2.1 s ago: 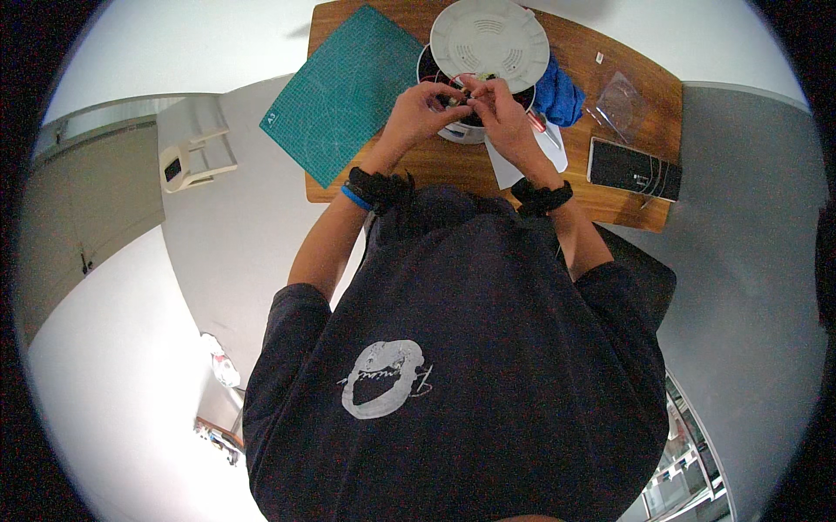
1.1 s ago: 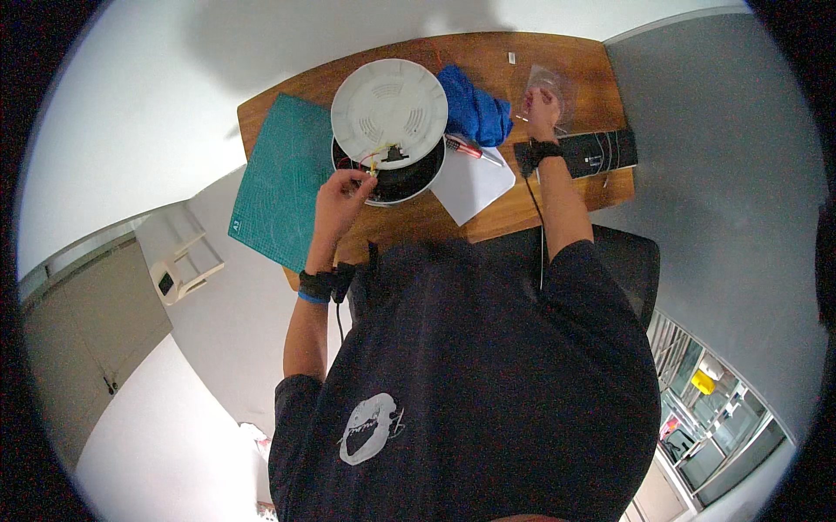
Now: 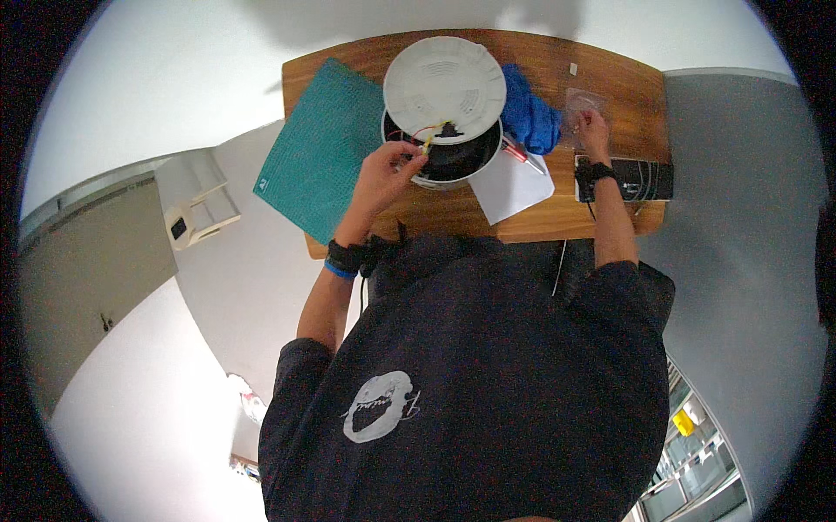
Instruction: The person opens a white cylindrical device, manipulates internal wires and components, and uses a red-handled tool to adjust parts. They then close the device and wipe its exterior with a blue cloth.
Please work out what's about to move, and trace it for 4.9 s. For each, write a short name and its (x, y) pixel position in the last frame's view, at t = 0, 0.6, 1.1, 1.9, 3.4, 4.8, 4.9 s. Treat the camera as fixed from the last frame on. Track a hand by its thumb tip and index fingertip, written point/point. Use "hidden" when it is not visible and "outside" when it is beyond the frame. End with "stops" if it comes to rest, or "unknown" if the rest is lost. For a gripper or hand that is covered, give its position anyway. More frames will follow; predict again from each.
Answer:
wires with white connector: (425, 149) (428, 153) (432, 157) (436, 146) stops
right hand: (574, 113)/(576, 114) (450, 153)/(445, 142) (441, 167)/(438, 156) (440, 156)/(439, 146) (441, 156)/(445, 150) stops

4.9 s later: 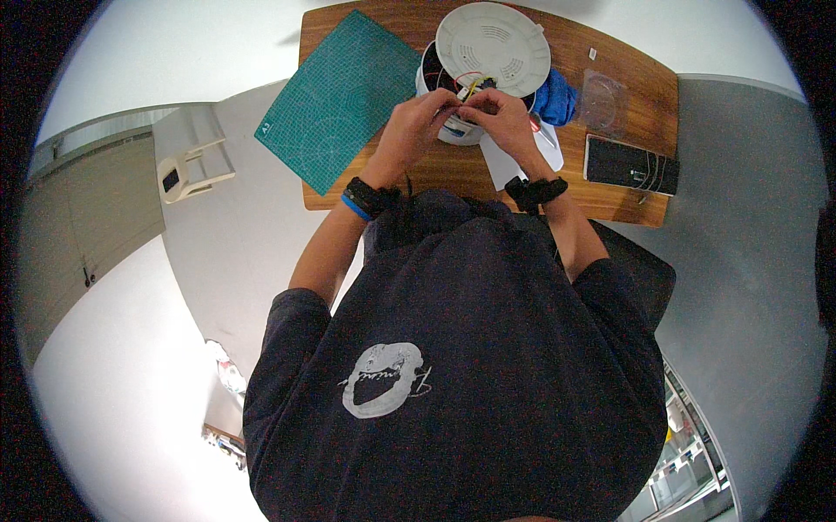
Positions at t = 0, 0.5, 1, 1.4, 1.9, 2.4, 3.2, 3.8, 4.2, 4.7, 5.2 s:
wires with white connector: (462, 97) (461, 94) (459, 94) (460, 92) (461, 95) (464, 100) (468, 108) stops
left hand: (454, 112)/(455, 101) (450, 111)/(456, 99) (458, 102)/(456, 85) (460, 99)/(452, 86) (464, 102)/(457, 81) (468, 107)/(466, 79) (475, 119)/(462, 110) stops
right hand: (460, 112)/(465, 107) (463, 110)/(465, 101) (468, 104)/(472, 100) (505, 67)/(507, 66) (503, 72)/(508, 68) (484, 95)/(486, 88) (477, 108)/(476, 101) stops

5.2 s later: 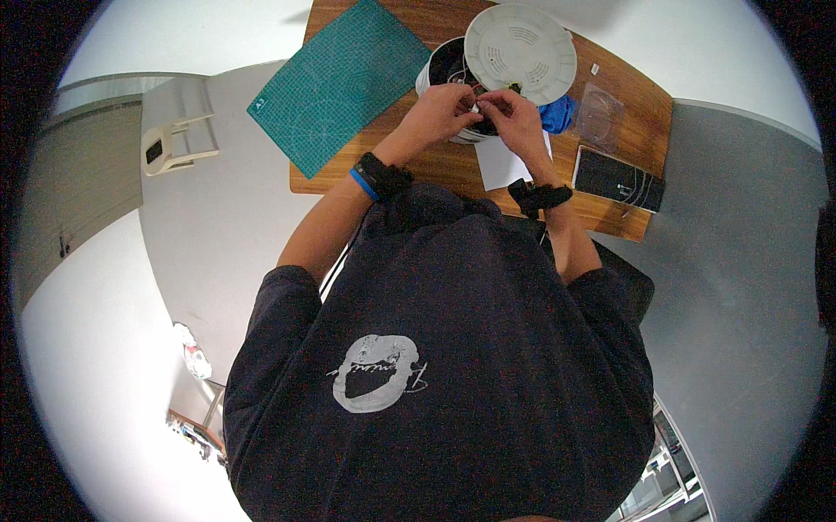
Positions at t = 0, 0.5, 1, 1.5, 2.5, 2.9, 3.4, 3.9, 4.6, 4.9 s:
wires with white connector: (475, 107) (479, 110) (483, 115) (483, 117) (485, 125) (486, 126) (482, 126) (478, 130) stops
left hand: (480, 119)/(469, 105) (484, 120)/(474, 106) (489, 127)/(479, 110) (489, 129)/(481, 112) (483, 135)/(482, 120) (485, 130)/(482, 114) (483, 123)/(480, 113) (477, 126)/(476, 118) stops
right hand: (482, 105)/(482, 99) (485, 106)/(483, 101) (488, 113)/(487, 107) (487, 113)/(489, 109) (489, 119)/(490, 114) (488, 118)/(490, 112) (489, 117)/(492, 108) (484, 124)/(489, 115) (491, 123)/(490, 112) (532, 85)/(547, 82)

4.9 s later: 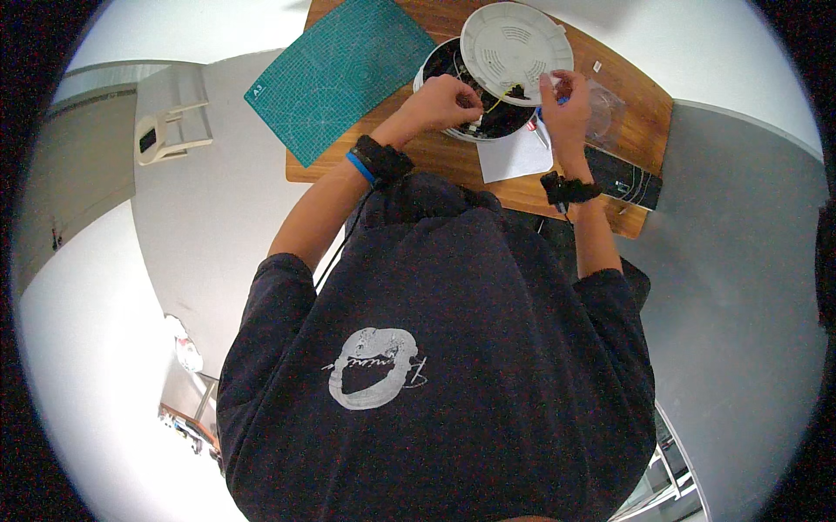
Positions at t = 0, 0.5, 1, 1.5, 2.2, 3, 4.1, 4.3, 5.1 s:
round white plastic cover: (516, 54) (521, 51) (514, 49) (507, 50) (510, 54) (491, 41) stops
right hand: (539, 79)/(553, 77) (549, 79)/(551, 74) (544, 80)/(560, 66) (526, 85)/(550, 68) (538, 82)/(564, 72) (488, 109)/(483, 97) (492, 108)/(489, 97) stops

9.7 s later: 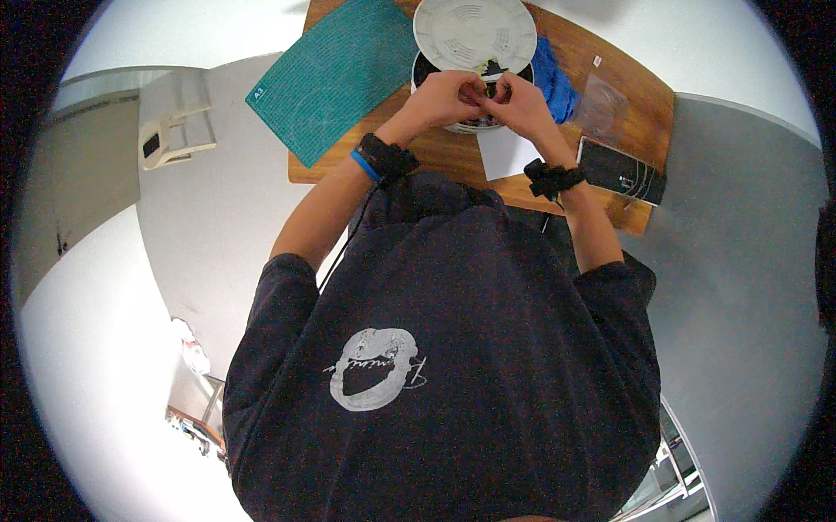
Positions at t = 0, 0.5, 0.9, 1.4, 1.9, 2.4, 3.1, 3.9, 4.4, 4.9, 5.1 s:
red-handled screwdriver: hidden hidden hidden (527, 118) (522, 114) (597, 65) (516, 44) (514, 52) (517, 66) stops
left hand: (482, 113)/(479, 95) (480, 121)/(478, 103) (473, 118)/(472, 99) (478, 102)/(468, 90) (486, 108)/(478, 91) (489, 104)/(484, 87) (492, 100)/(482, 84) (493, 105)/(483, 87) (492, 123)/(492, 96) stops
right hand: (479, 101)/(497, 96) (482, 108)/(484, 102) (493, 107)/(491, 102) (532, 128)/(538, 115) (523, 116)/(529, 110) (579, 78)/(585, 74) (505, 55)/(523, 38) (504, 63)/(519, 43) (492, 80)/(517, 48) (491, 83)/(514, 55) (493, 88)/(510, 62)

